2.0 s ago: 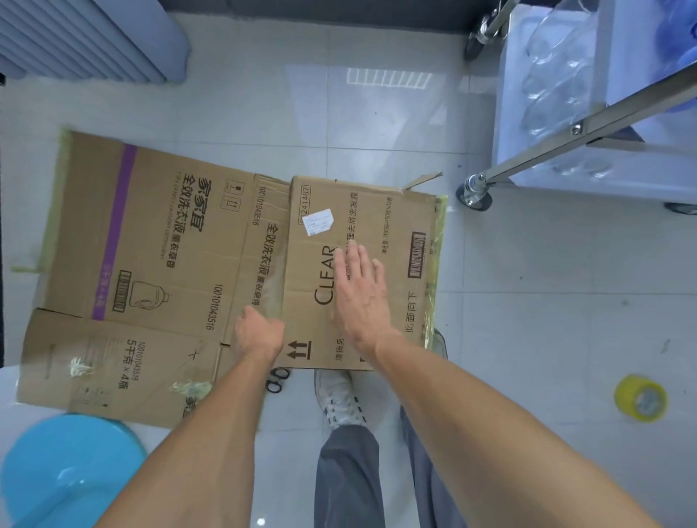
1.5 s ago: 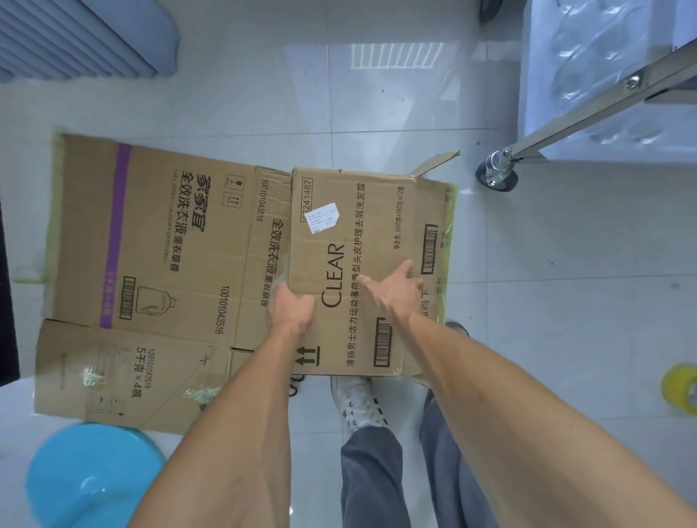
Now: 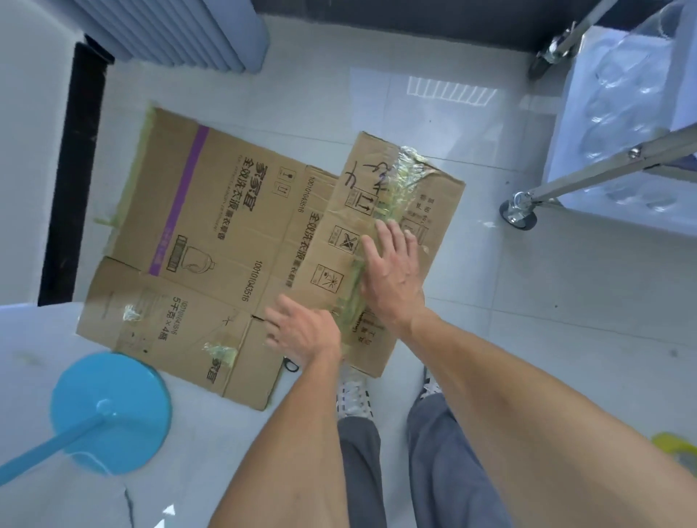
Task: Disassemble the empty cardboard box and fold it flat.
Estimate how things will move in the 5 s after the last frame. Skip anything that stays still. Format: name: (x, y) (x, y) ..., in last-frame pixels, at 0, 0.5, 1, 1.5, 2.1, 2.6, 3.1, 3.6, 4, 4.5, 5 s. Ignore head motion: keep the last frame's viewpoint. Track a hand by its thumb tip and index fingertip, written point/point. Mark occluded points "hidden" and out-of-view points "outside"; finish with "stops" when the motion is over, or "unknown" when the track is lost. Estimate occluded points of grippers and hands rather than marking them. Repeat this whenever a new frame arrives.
brown CLEAR cardboard box: (376, 253) (396, 246) (396, 246) (396, 246) (396, 246) (396, 246) (396, 246) (376, 242) (373, 224) (376, 228) (362, 218)
black-handled scissors: (290, 363) (290, 363) (280, 354) (293, 353) (214, 221) (275, 266) (284, 273) (328, 325) (333, 330) (349, 323) (333, 303)
left hand: (308, 315)/(287, 302) (228, 386)/(202, 361) (222, 369)/(218, 366) (245, 355)/(242, 348) (208, 255)/(224, 259) (203, 280)/(233, 280) (220, 297)/(252, 302) (330, 364)/(338, 365) (332, 354)/(339, 351) (349, 354)/(366, 351) (334, 328)/(349, 329)
right hand: (377, 275)/(367, 243) (271, 350)/(264, 349) (269, 367)/(276, 353) (286, 365)/(290, 362) (212, 226)/(205, 233) (306, 242)/(314, 221) (291, 268)/(287, 273) (326, 317)/(313, 321) (329, 327)/(322, 332) (346, 324)/(335, 330) (330, 298)/(324, 304)

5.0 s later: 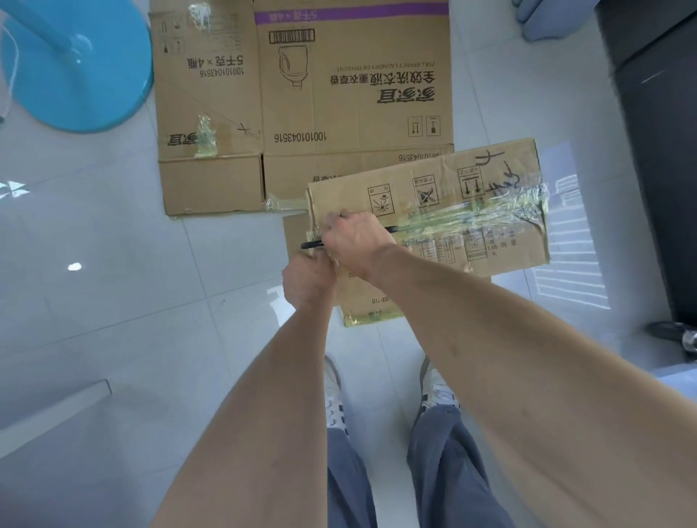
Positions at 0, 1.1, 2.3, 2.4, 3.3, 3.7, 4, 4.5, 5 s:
brown CLEAR cardboard box: (425, 229) (419, 230) (368, 268) (365, 273) (377, 275) (377, 277) (371, 278) (371, 292) (365, 306)
black-handled scissors: (332, 240) (322, 249) (344, 256) (337, 260) (269, 283) (269, 285) (308, 272) (341, 230) (299, 244)
left hand: (310, 254)/(316, 271) (307, 258)/(316, 264) (265, 290)/(264, 290) (258, 293)/(259, 294) (254, 290)/(261, 294) (257, 296)/(259, 297) (254, 293)/(257, 295) (264, 281)/(266, 279) (281, 279)/(293, 278)
right hand: (345, 233)/(332, 229) (332, 240)/(339, 249) (351, 255)/(352, 253) (341, 258)/(348, 260) (280, 279)/(278, 281) (283, 279)/(279, 271) (323, 267)/(320, 266) (331, 230)/(332, 231) (313, 224)/(327, 211)

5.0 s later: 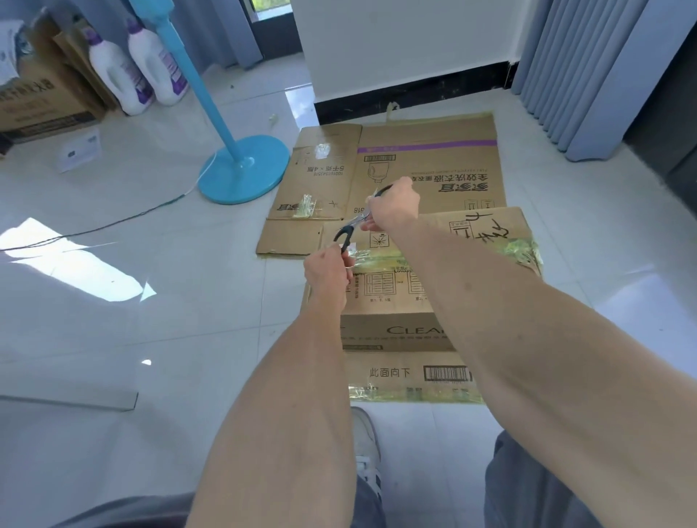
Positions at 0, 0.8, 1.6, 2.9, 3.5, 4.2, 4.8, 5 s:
brown CLEAR cardboard box: (414, 299) (421, 299) (427, 293) (423, 297) (434, 294) (427, 290) (389, 294) (375, 293)
black-handled scissors: (360, 218) (334, 241) (316, 253) (418, 253) (458, 242) (494, 244) (490, 228) (470, 222)
left hand: (338, 251)/(348, 254) (284, 257)/(294, 269) (305, 276)/(308, 285) (308, 281)/(305, 286) (377, 281)/(371, 262) (443, 268)/(425, 270) (386, 257)/(359, 263) (367, 259)/(351, 257)
right hand: (375, 202)/(388, 191) (353, 235)/(349, 241) (334, 252)/(333, 258) (419, 258)/(424, 261) (465, 249)/(469, 250) (495, 248)/(500, 259) (483, 262)/(492, 254) (461, 242)/(473, 232)

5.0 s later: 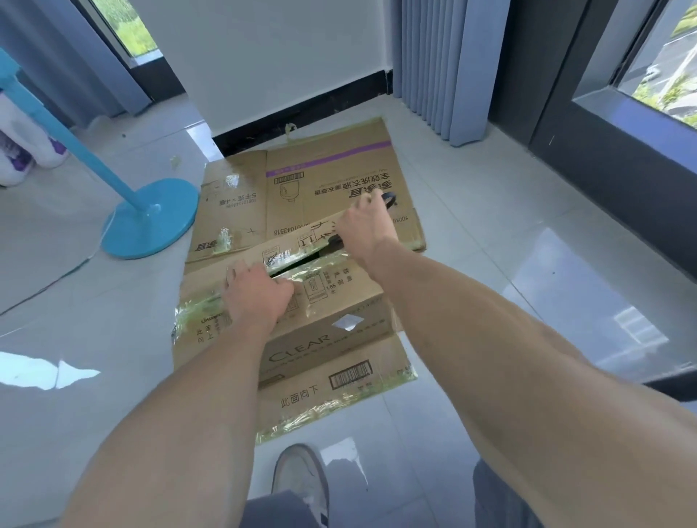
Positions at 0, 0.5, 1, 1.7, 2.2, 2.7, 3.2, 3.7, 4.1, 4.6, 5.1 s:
brown CLEAR cardboard box: (294, 310) (290, 313) (290, 313) (290, 313) (287, 318) (301, 318) (288, 307) (322, 282) (271, 320) (223, 366) (216, 363)
black-handled scissors: (362, 222) (366, 209) (347, 223) (337, 226) (337, 225) (362, 220) (369, 171) (359, 142) (314, 178) (310, 222) (309, 258)
left hand: (279, 279)/(264, 282) (320, 248)/(328, 275) (336, 251)/(343, 262) (321, 260)/(330, 274) (283, 281)/(277, 277) (303, 286)/(283, 231) (283, 224)/(246, 210) (257, 210)/(212, 230) (175, 273)/(152, 325) (212, 301)/(219, 262) (263, 350)/(266, 287)
right hand: (359, 242)/(367, 230) (367, 199)/(389, 160) (357, 235)/(365, 245) (341, 234)/(339, 240) (338, 238)/(347, 222) (365, 238)/(370, 228) (383, 202)/(377, 188) (370, 182)/(365, 156) (330, 205)/(326, 187) (324, 242)/(319, 227) (321, 274)/(318, 262)

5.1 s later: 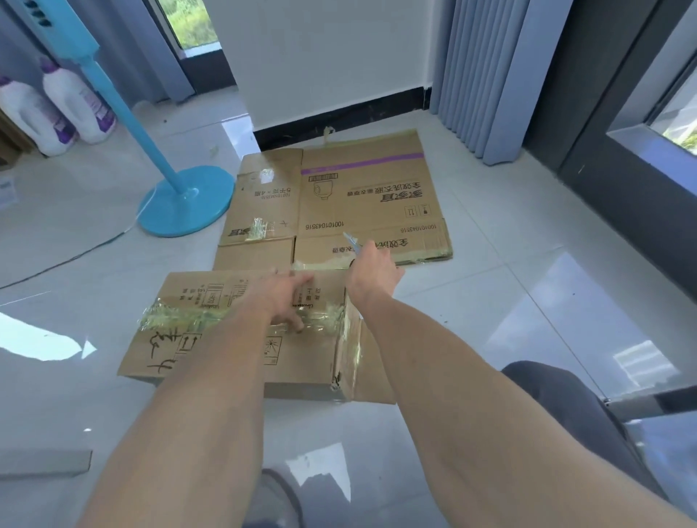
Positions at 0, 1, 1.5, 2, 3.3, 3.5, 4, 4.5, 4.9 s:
brown CLEAR cardboard box: (261, 335) (294, 342) (255, 345) (247, 359) (237, 362) (238, 361) (238, 361) (234, 362) (229, 361)
black-handled scissors: (356, 249) (359, 259) (301, 247) (319, 280) (301, 289) (302, 289) (295, 283) (293, 281) (339, 278)
left hand: (303, 329)/(309, 273) (333, 296)/(310, 253) (263, 274)/(229, 244) (269, 278)/(258, 289) (255, 289)/(239, 284) (254, 291)/(238, 286) (255, 292)/(240, 289) (250, 284)/(240, 293) (224, 288)/(230, 282)
right hand: (365, 265)/(363, 254) (367, 270)/(367, 262) (308, 256)/(312, 247) (327, 290)/(332, 290) (311, 301)/(315, 303) (308, 298)/(315, 302) (308, 291)/(307, 287) (307, 293)/(303, 288) (342, 285)/(352, 277)

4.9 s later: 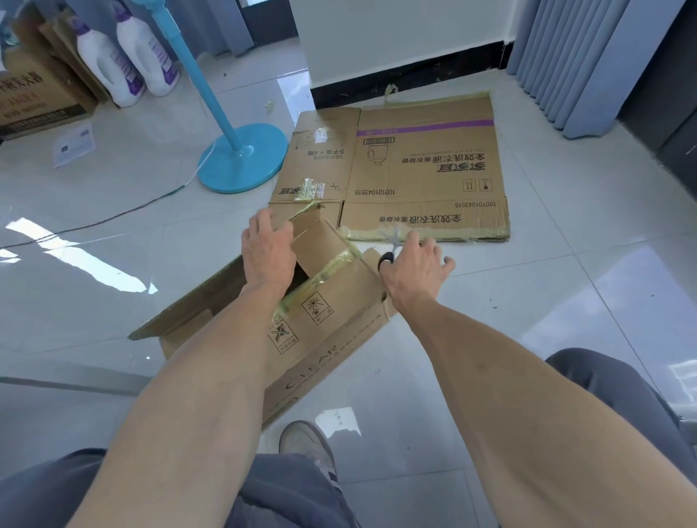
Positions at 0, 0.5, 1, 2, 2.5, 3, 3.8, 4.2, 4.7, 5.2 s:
brown CLEAR cardboard box: (278, 318) (278, 317) (290, 333) (277, 321) (270, 320) (272, 320) (272, 319) (275, 321) (274, 308) (297, 307)
black-handled scissors: (391, 249) (399, 263) (388, 259) (394, 278) (370, 271) (372, 270) (366, 260) (381, 200) (451, 286) (565, 349)
left hand: (277, 248)/(283, 243) (295, 248)/(293, 245) (285, 262)/(272, 256) (315, 297)/(306, 297) (307, 277)/(304, 284) (332, 289)/(279, 244) (331, 298)/(279, 248) (333, 295)/(284, 252) (343, 227)/(338, 224) (453, 319)/(456, 290)
right hand: (394, 258)/(405, 250) (409, 274)/(409, 262) (398, 267)/(399, 263) (402, 284)/(403, 270) (389, 273)/(381, 273) (385, 275)/(380, 267) (388, 261)/(381, 262) (394, 215)/(396, 198) (454, 298)/(451, 301) (556, 365)/(553, 360)

